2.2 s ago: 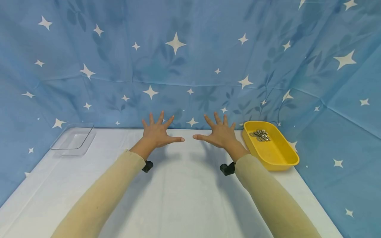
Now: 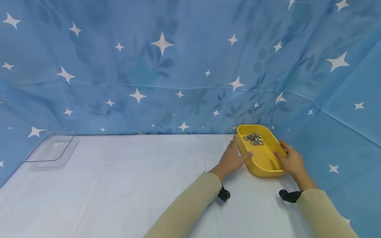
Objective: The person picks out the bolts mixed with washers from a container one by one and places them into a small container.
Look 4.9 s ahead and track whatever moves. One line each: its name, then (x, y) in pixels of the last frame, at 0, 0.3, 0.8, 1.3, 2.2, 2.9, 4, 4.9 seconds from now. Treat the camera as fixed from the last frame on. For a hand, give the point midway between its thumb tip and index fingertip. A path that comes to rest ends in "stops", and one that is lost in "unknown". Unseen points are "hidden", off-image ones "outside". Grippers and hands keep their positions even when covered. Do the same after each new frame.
yellow plastic tray: (260, 151) (261, 151) (257, 152) (248, 155) (214, 154) (184, 154) (169, 154) (171, 154)
left hand: (247, 143) (252, 147) (246, 148) (233, 150) (197, 148) (167, 149) (159, 135) (178, 138)
right hand: (281, 145) (283, 147) (283, 149) (273, 153) (238, 152) (208, 151) (193, 150) (192, 150)

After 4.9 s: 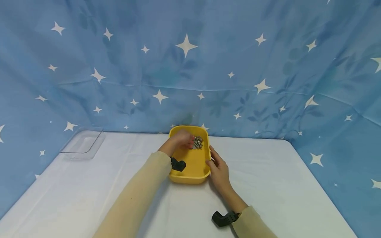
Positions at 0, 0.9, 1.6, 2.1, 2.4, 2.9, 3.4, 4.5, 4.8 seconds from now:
left hand: (197, 139) (203, 140) (206, 141) (206, 139) (205, 138) (202, 138) (201, 138) (206, 139) (206, 138)

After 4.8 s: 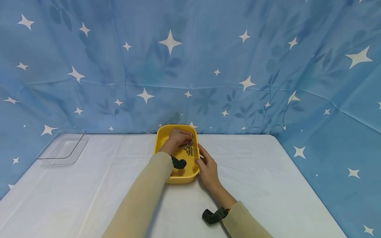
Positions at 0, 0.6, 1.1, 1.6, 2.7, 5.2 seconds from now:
silver metal bolt: (190, 136) (191, 134) (177, 126) (159, 123) (98, 125) hidden
left hand: (194, 136) (194, 133) (183, 127) (164, 123) (102, 125) unknown

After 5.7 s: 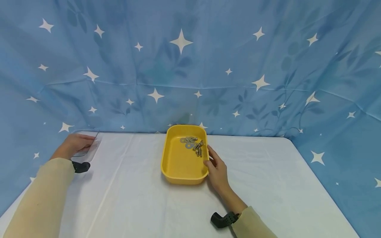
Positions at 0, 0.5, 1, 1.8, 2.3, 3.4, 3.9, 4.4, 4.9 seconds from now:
small clear plastic container: (80, 147) (92, 147) (101, 147) (117, 148) stops
left hand: (96, 141) (106, 139) (117, 140) (134, 137) (164, 128) (204, 133) (203, 139) stops

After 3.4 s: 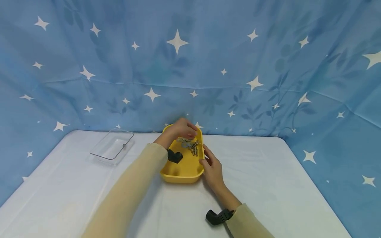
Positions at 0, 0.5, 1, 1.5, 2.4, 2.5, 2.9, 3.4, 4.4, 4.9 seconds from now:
silver metal bolt: hidden hidden hidden hidden hidden hidden (197, 143) (198, 145) (197, 138) (186, 133)
left hand: (200, 133) (199, 138) (199, 139) (199, 140) (200, 140) (201, 140) (201, 143) (202, 141) (202, 138) (190, 132)

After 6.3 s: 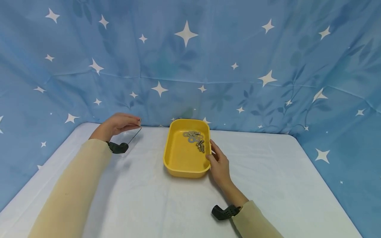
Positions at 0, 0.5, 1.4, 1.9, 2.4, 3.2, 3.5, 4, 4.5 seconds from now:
silver metal bolt: (140, 122) (131, 128) (134, 135) stops
left hand: (142, 121) (135, 128) (137, 134) (136, 134) (138, 123) (175, 126) (187, 132) (199, 140) (202, 146)

